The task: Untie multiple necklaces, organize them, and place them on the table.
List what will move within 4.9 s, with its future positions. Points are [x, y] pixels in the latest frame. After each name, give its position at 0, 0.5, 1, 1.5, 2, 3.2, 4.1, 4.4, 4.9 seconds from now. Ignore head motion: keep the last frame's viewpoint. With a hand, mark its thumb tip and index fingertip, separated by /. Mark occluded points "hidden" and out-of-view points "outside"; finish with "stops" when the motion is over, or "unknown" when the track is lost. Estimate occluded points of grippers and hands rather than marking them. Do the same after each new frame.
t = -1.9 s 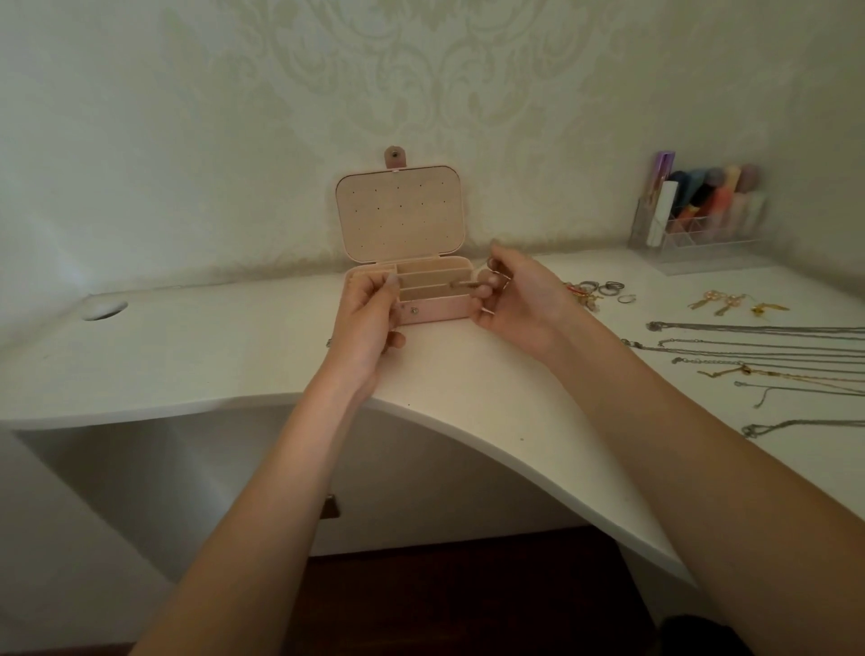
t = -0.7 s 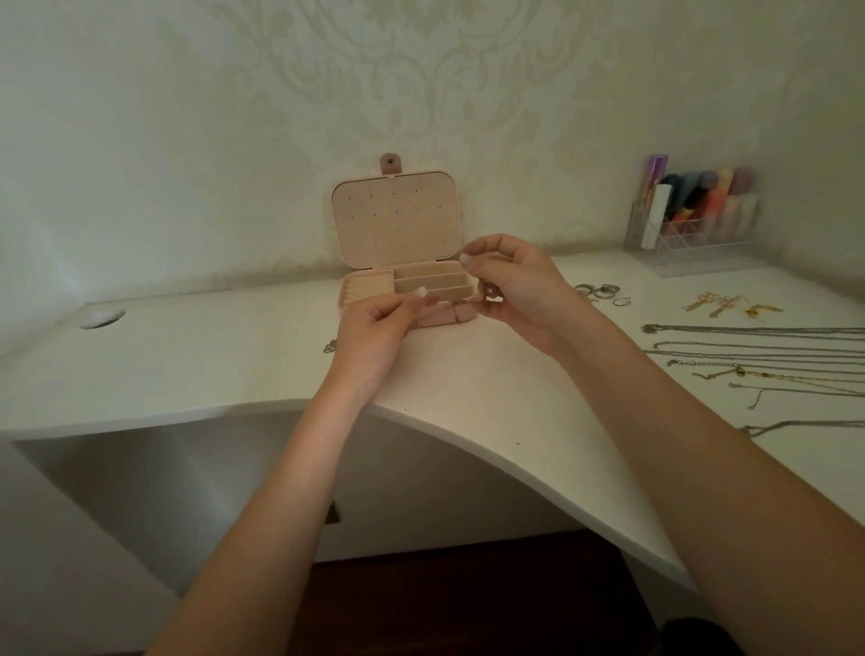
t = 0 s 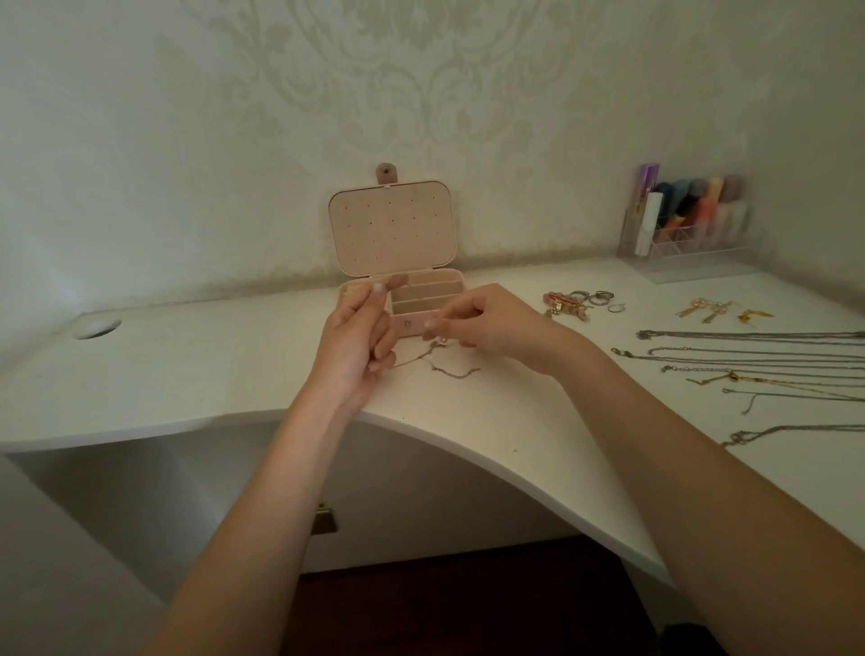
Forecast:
thin necklace with small charms: [432, 349] [460, 341] [466, 340] [449, 333] [460, 330] [446, 345] [411, 365] [428, 358] [439, 366]
left hand: [384, 285]/[407, 278] [407, 312]/[399, 263] [395, 309]/[384, 262] [406, 320]/[392, 259] [401, 315]/[380, 246] [391, 315]/[368, 257] [367, 287]/[378, 255] [362, 272]/[374, 241] [360, 270]/[383, 250]
right hand: [420, 322]/[423, 335] [472, 260]/[462, 277] [477, 268]/[467, 280] [483, 247]/[474, 265] [488, 241]/[480, 261] [482, 258]/[473, 277] [403, 354]/[404, 350] [399, 340]/[401, 340] [399, 330]/[401, 347]

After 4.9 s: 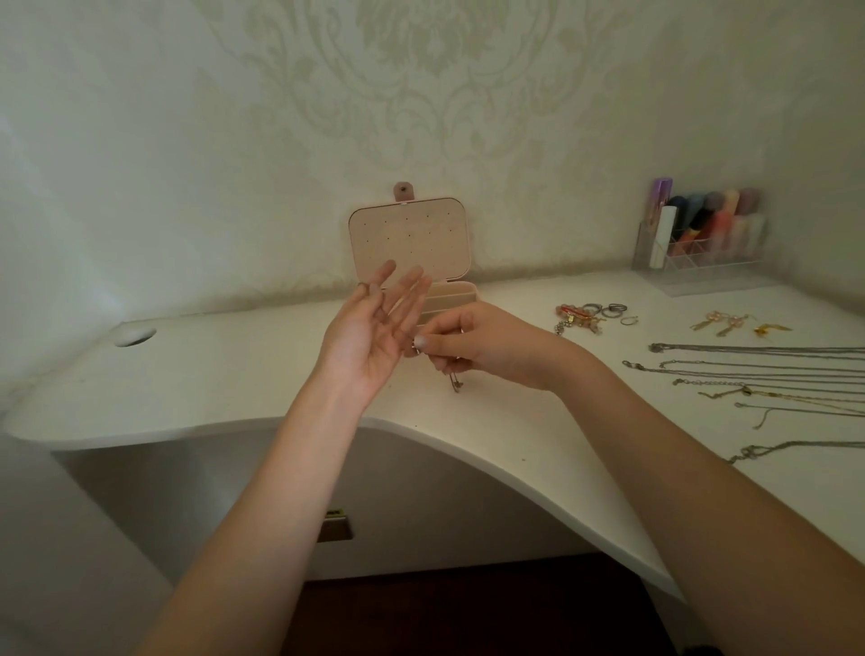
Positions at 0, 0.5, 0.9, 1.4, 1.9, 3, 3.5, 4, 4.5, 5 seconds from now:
thin necklace with small charms: [450, 376] [453, 353] [535, 354] [502, 295] [517, 331] outside outside outside [817, 449] [817, 449]
left hand: [376, 283]/[399, 265] [410, 313]/[418, 326] [465, 303]/[485, 319] [503, 304]/[531, 339] [488, 337]/[510, 384] [771, 473]/[802, 471] [829, 493]/outside [797, 433]/[761, 369] [772, 400]/[762, 325] [372, 364]/[386, 339]
right hand: [412, 341]/[415, 357] [436, 297]/[430, 311] [479, 252]/[479, 267] [529, 242]/[518, 239] [571, 262]/[569, 264] outside outside outside outside [427, 349]/[429, 360]

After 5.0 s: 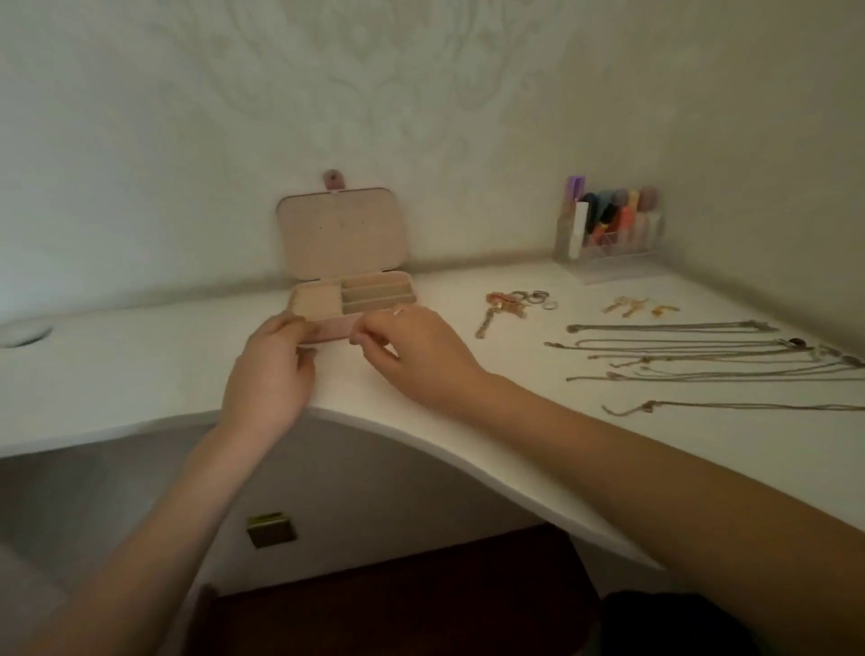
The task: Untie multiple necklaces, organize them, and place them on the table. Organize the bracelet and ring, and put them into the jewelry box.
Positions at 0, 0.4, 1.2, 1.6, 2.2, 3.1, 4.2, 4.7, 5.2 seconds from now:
silver pendant necklace: [297, 351] [301, 350] [317, 324] [306, 335] [309, 354] [413, 338] [862, 466] [856, 437] [856, 437]
left hand: [303, 354]/[318, 329] [294, 344]/[294, 350] [262, 302]/[266, 315] [267, 300]/[275, 317] [276, 298]/[297, 289] [344, 339]/[352, 332] [702, 419]/[721, 413] [732, 423]/[717, 359] [479, 304]/[495, 289]
right hand: [358, 336]/[361, 347] [307, 349]/[301, 347] [351, 292]/[359, 282] [307, 305]/[308, 321] [323, 298]/[321, 309] [482, 253]/[483, 261] outside [861, 414]/[838, 360] [518, 286]/[503, 278]

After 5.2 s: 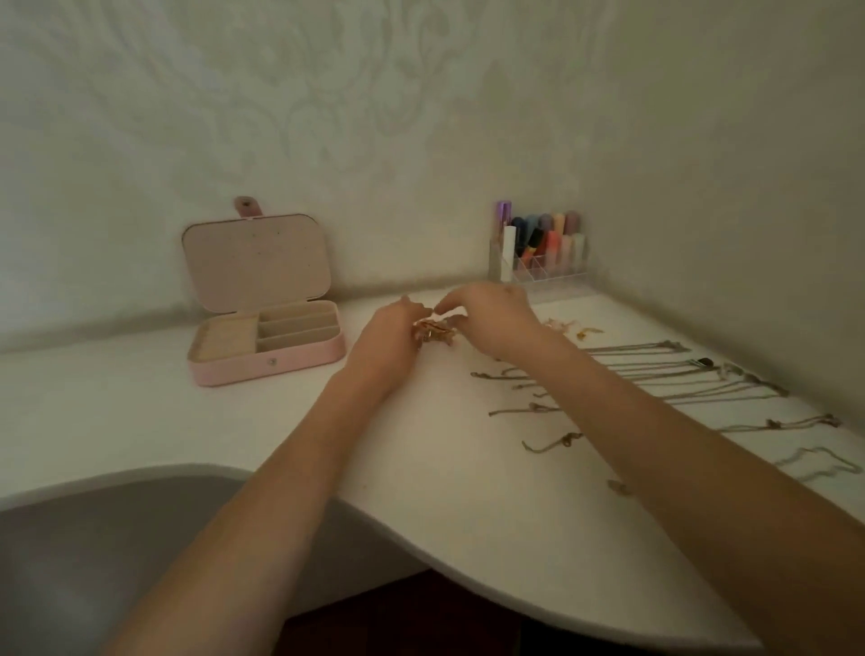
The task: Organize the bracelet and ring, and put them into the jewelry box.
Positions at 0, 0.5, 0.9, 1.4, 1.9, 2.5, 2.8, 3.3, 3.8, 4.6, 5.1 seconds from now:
red cord bracelet: [432, 327] [428, 307] [425, 289] [452, 272] [425, 284] [409, 305] [404, 312] [407, 311] [400, 319] stops
pink beaded bracelet: [438, 335] [428, 330] [420, 326] [395, 309] [397, 316] hidden hidden hidden [382, 280] [410, 290] [416, 351]
left hand: [409, 333]/[427, 316] [415, 326]/[417, 323] [412, 320]/[407, 323] [381, 278]/[387, 283] [425, 281]/[428, 265] [392, 304]/[393, 299] [391, 310]/[400, 306] [391, 306]/[399, 303] [366, 275]/[382, 263] [413, 275]/[421, 266] [432, 334]/[419, 326]
right hand: [447, 313]/[432, 305] [426, 310]/[424, 312] [434, 267]/[436, 270] [461, 245]/[459, 248] [419, 253]/[414, 260] [431, 314]/[420, 291] [440, 313]/[404, 308] [443, 330]/[413, 321] [427, 329]/[404, 332] [407, 297]/[409, 288] [429, 360]/[440, 361]

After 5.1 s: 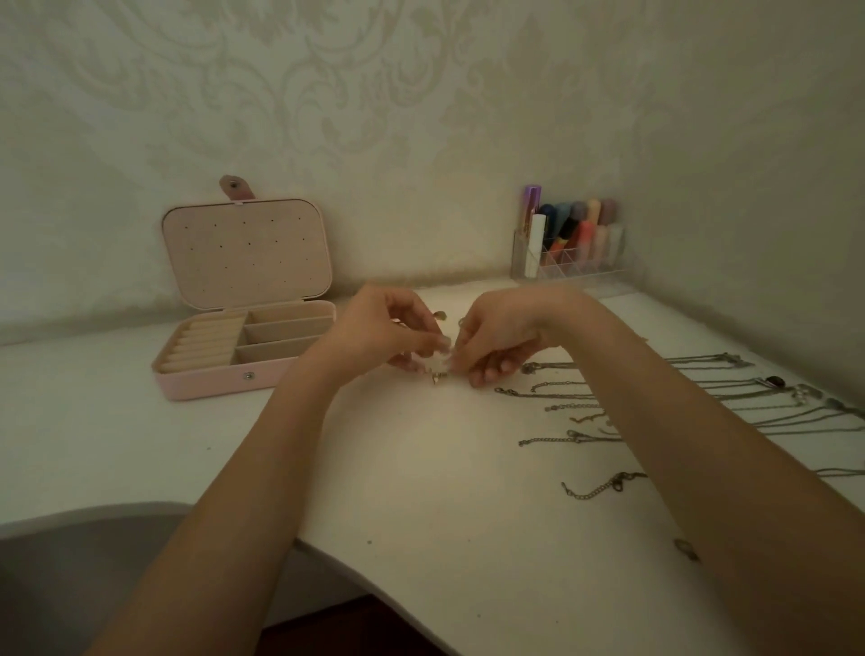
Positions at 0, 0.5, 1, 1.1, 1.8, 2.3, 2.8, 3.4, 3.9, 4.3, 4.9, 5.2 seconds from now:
pink beaded bracelet: [432, 368] [451, 369] stops
pink jewelry box: [249, 311] [249, 311] [249, 311] [249, 311] [248, 312] [252, 331] [263, 380] [276, 395] stops
beige box divider: [276, 348] [276, 348] [276, 348] [276, 348] [276, 348] [297, 368] [314, 424] [288, 433] [292, 425] [294, 426] [305, 426] [316, 423]
left hand: [450, 342]/[435, 333] [456, 317]/[457, 320] [478, 330]/[481, 319] [472, 323]/[476, 304] [360, 326]/[370, 292] [292, 389]/[285, 384] [286, 450]/[310, 407] [291, 429]/[306, 426] [280, 422]/[297, 417] [285, 424]/[298, 421] [284, 423]/[298, 414] [296, 416]/[302, 403]
right hand: [446, 373]/[458, 373] [551, 310]/[551, 307] [552, 304]/[503, 293] [557, 295]/[532, 277] [538, 335]/[536, 331] [602, 325]/[570, 312] [411, 364]/[379, 357] [348, 404]/[340, 411] [336, 402]/[335, 405] [336, 405]/[337, 409] [349, 407]/[344, 410] [472, 283]/[443, 271]

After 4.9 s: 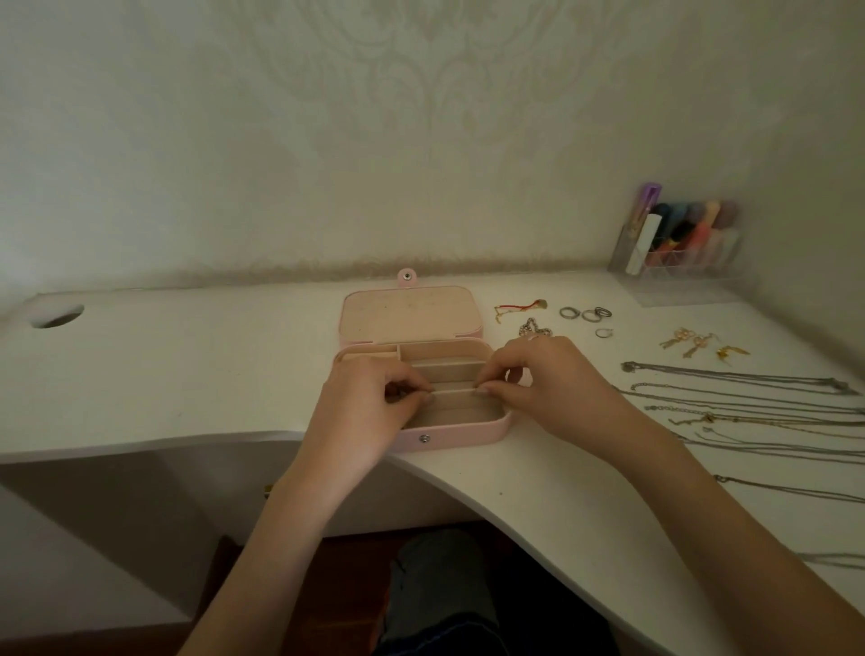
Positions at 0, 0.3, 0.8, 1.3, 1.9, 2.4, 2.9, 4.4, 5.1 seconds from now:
red cord bracelet: [520, 307] [520, 307] [511, 301] [457, 313] [454, 370] [471, 372] [471, 372] hidden hidden
pink beaded bracelet: [561, 360] [561, 360] [561, 360] [561, 360] [561, 360] [561, 360] [561, 360] [538, 355] [489, 324]
silver chain bracelet: [534, 329] [534, 329] [534, 329] [534, 329] [535, 329] [536, 329] [525, 322] [475, 370] [485, 369]
beige box divider: [454, 398] [462, 397] [467, 384] stops
left hand: [426, 390]/[438, 384] [436, 386]/[439, 375] [458, 398]/[436, 339] [434, 346]/[439, 333] [420, 360]/[437, 362] [427, 362]/[443, 342] [438, 345]/[451, 320] [434, 364]/[466, 363] [492, 346]/[493, 342]
right hand: [477, 384]/[472, 385] [583, 281]/[554, 265] [527, 291]/[527, 285] [482, 309]/[478, 297] [493, 350]/[480, 345] [552, 318]/[550, 308] [521, 308]/[520, 307] [532, 358]/[546, 367] [495, 305]/[497, 307]

